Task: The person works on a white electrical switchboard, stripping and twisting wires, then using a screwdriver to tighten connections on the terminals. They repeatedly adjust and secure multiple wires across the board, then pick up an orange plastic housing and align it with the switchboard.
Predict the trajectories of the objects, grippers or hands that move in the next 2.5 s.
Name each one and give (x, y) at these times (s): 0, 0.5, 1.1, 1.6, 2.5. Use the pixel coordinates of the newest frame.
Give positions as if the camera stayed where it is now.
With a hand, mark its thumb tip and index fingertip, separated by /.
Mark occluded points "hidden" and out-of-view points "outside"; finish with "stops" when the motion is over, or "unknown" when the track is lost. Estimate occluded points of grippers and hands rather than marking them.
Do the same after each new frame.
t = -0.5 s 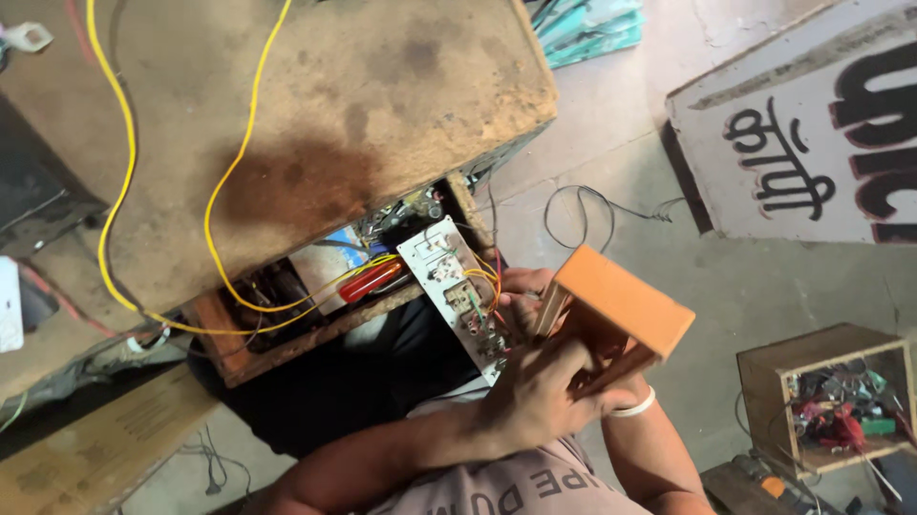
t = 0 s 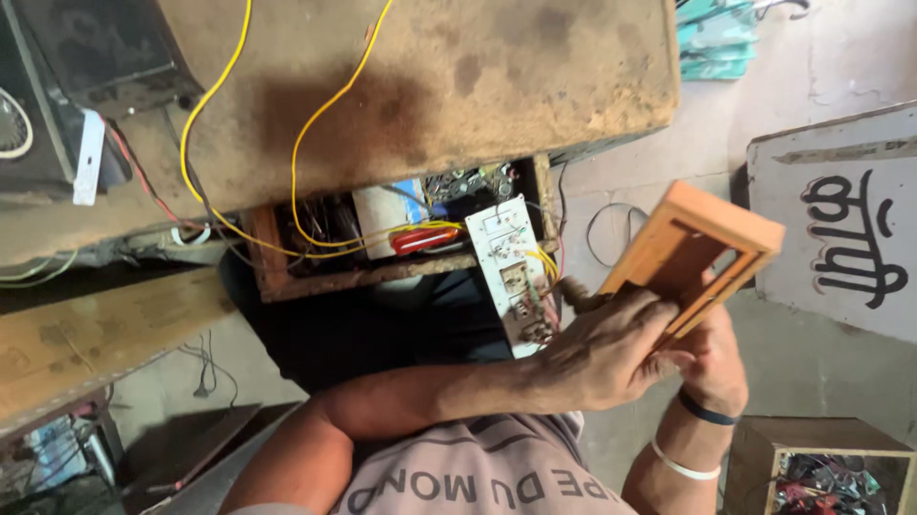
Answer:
orange plastic housing: (685, 272) (680, 266) (680, 270) (685, 265) (687, 239)
white electrical switchboard: (513, 278) (513, 278) (520, 286) (513, 280) (562, 261)
left hand: (686, 367)/(671, 315) (575, 290)/(571, 243) (499, 292)/(494, 251) (534, 344)/(534, 292) (591, 319)/(567, 258)
right hand: (707, 360)/(679, 277) (701, 286)/(698, 257) (733, 273)/(705, 243) (717, 274)/(701, 235) (685, 267)/(691, 244)

